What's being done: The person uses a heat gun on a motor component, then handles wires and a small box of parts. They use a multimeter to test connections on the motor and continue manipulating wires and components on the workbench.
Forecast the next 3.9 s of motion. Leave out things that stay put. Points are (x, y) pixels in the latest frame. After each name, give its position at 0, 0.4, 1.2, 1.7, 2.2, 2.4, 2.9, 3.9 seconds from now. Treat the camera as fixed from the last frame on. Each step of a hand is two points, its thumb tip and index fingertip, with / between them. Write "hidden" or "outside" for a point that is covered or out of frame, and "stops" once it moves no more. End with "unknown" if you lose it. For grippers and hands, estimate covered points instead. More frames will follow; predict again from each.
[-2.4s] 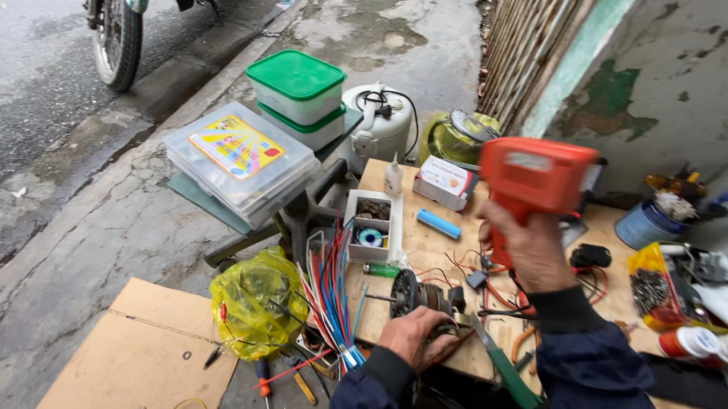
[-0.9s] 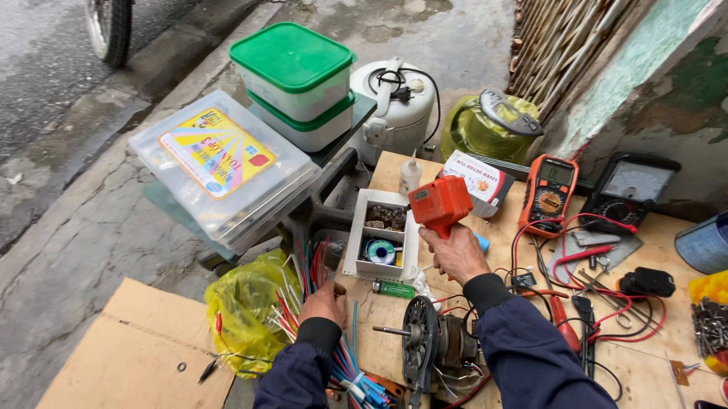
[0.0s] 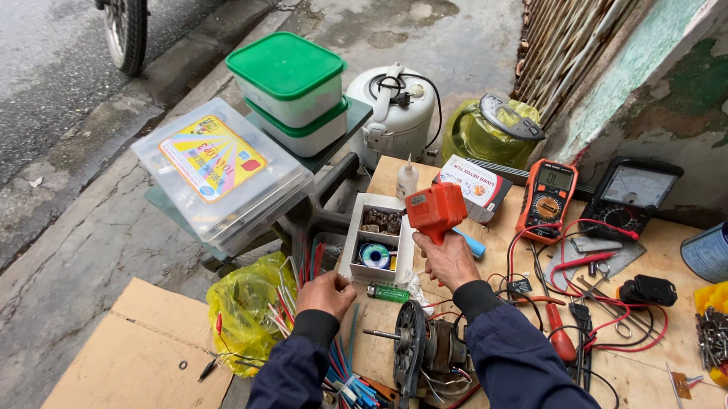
orange soldering gun: (436, 211) (444, 214) (469, 220) outside outside outside outside outside
left hand: (349, 291)/(346, 293) (356, 288)/(352, 288) (374, 355)/(375, 348) (433, 403)/(430, 408) (450, 403)/outside (446, 405)/(448, 404) (449, 400)/(446, 405) (449, 397)/(447, 403)
right hand: (416, 242)/(425, 256) (418, 234)/(422, 251) (446, 248)/(453, 260) outside outside outside outside outside

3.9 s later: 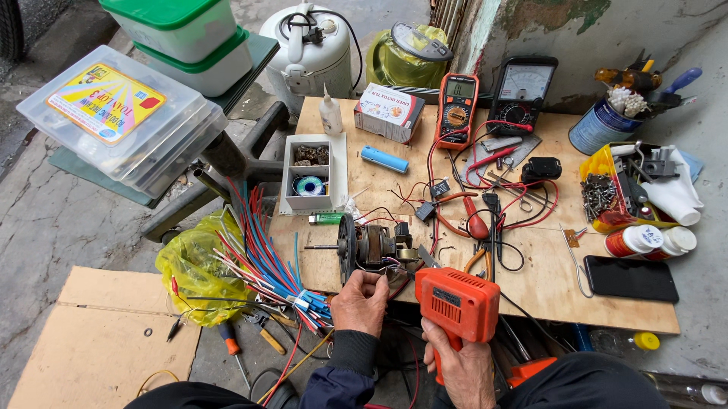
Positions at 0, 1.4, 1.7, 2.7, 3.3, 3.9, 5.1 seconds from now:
left hand: (382, 280)/(382, 286) (384, 276)/(382, 284) (383, 277)/(380, 285) (383, 276)/(380, 284) (403, 312)/(403, 321) (403, 316)/(403, 324) (405, 321)/(407, 328)

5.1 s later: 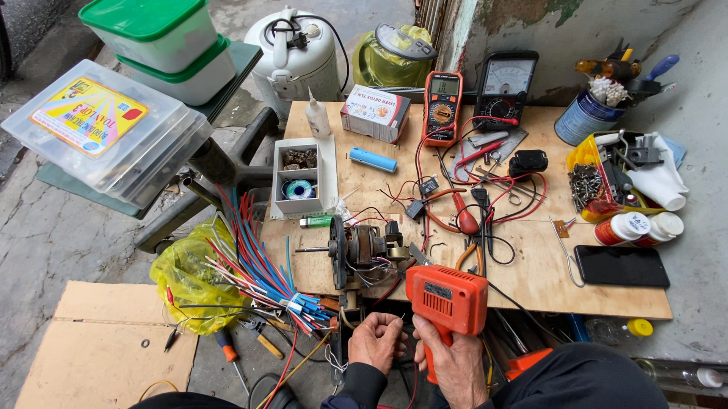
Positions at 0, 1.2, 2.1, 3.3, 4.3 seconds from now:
orange soldering gun: (446, 303) (449, 303) (448, 303) (327, 118) (442, 180)
right hand: (416, 318)/(415, 332) (419, 318)/(418, 330) (417, 319)/(417, 332) (317, 155)/(337, 166) (412, 206)/(422, 230)

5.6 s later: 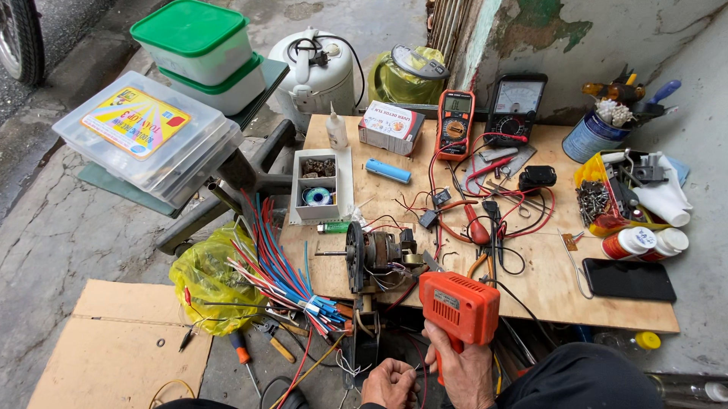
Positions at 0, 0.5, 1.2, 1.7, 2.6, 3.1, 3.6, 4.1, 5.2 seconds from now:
orange soldering gun: (458, 311) (458, 312) (459, 313) (462, 314) (459, 312) (459, 313) (470, 315) (511, 280) (537, 246)
left hand: (413, 371)/(414, 377) (415, 372)/(416, 377) (417, 371)/(417, 377) (417, 371)/(418, 376) (417, 371)/(419, 377) (417, 372)/(418, 377) (418, 371)/(419, 377) (423, 375)/(425, 381) (358, 312)/(357, 310)
right hand: (429, 326)/(426, 337) (428, 323)/(427, 333) (429, 324)/(427, 338) (431, 324)/(430, 338) (429, 324)/(427, 340) (430, 324)/(427, 341) (441, 322)/(430, 330) (509, 312)/(519, 294) (530, 265)/(554, 260)

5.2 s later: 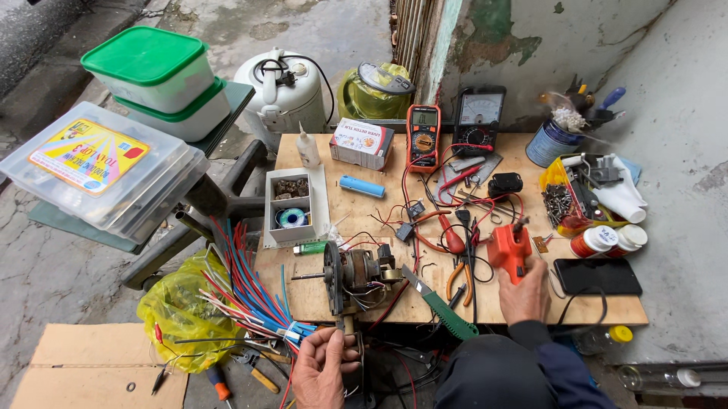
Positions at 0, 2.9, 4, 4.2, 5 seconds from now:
small white box with solder spool and rosin: (290, 203) (273, 200) (497, 314) (503, 317) (478, 292)
left hand: (337, 334)/(337, 332) (249, 204)/(248, 204) (465, 314)/(460, 311) (469, 319)/(464, 320) (453, 296)/(451, 296)

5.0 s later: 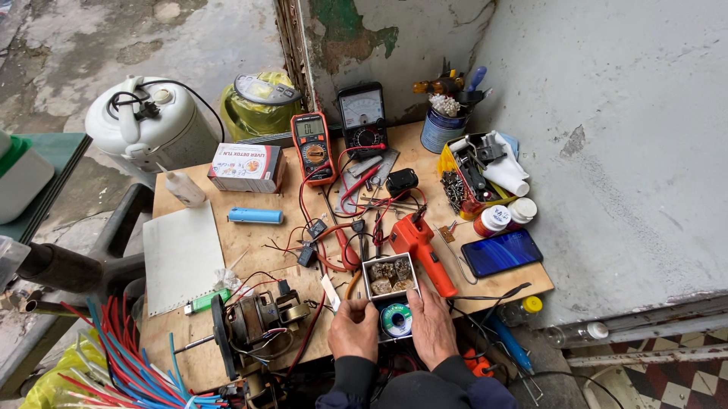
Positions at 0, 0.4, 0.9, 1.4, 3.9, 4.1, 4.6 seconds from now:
orange soldering gun: (415, 242) (415, 242) (415, 242) (415, 242) (480, 235) (432, 231) (436, 255)
left hand: (370, 308)/(369, 307) (387, 320)/(383, 319) (348, 329)/(347, 331) (295, 378)/(298, 363) outside outside (254, 395)/(258, 390)
right hand: (412, 293)/(414, 275) (435, 321)/(435, 293) (434, 292)/(430, 286) (433, 270)/(436, 264) (405, 267)/(412, 253) (402, 251)/(405, 248) (418, 240)/(423, 258)

